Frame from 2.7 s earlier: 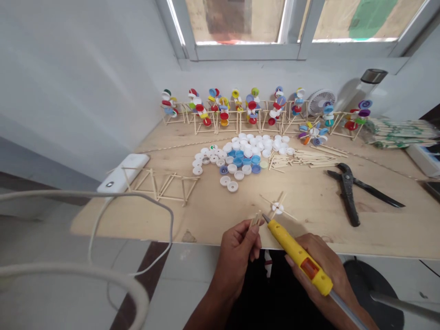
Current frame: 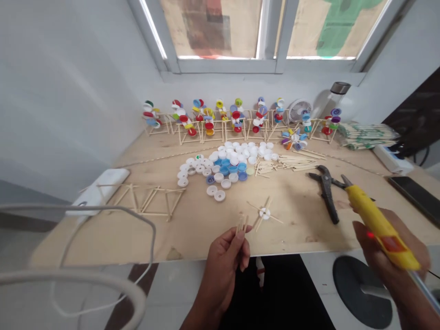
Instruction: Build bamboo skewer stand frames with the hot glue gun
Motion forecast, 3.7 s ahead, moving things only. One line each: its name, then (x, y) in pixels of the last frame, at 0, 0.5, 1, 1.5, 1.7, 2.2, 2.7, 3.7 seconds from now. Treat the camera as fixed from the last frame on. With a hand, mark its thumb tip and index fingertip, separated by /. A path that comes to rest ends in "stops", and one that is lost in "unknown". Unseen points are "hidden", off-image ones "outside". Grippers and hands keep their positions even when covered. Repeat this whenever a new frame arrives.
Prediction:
yellow hot glue gun: (376, 223) (352, 199) (346, 195) (344, 199) stops
bunch of short bamboo sticks: (241, 227) (246, 227) (250, 230) (257, 231) (259, 237) (262, 239) (259, 233) (261, 229)
single short bamboo stick: hidden hidden hidden hidden hidden (271, 234) (274, 211) (272, 210)
left hand: (246, 229)/(252, 229) (252, 231)/(255, 231) (255, 233)/(260, 234) (263, 235)/(268, 238) (264, 242)/(269, 260) (265, 244)/(274, 257) (256, 234)/(264, 227) (257, 231)/(266, 225)
right hand: (354, 224)/(359, 214) (353, 205)/(355, 202) (351, 204)/(351, 195) (287, 242)/(279, 236) (267, 243)/(261, 239) (272, 237)/(269, 238) (280, 212)/(278, 216) (276, 210)/(274, 213)

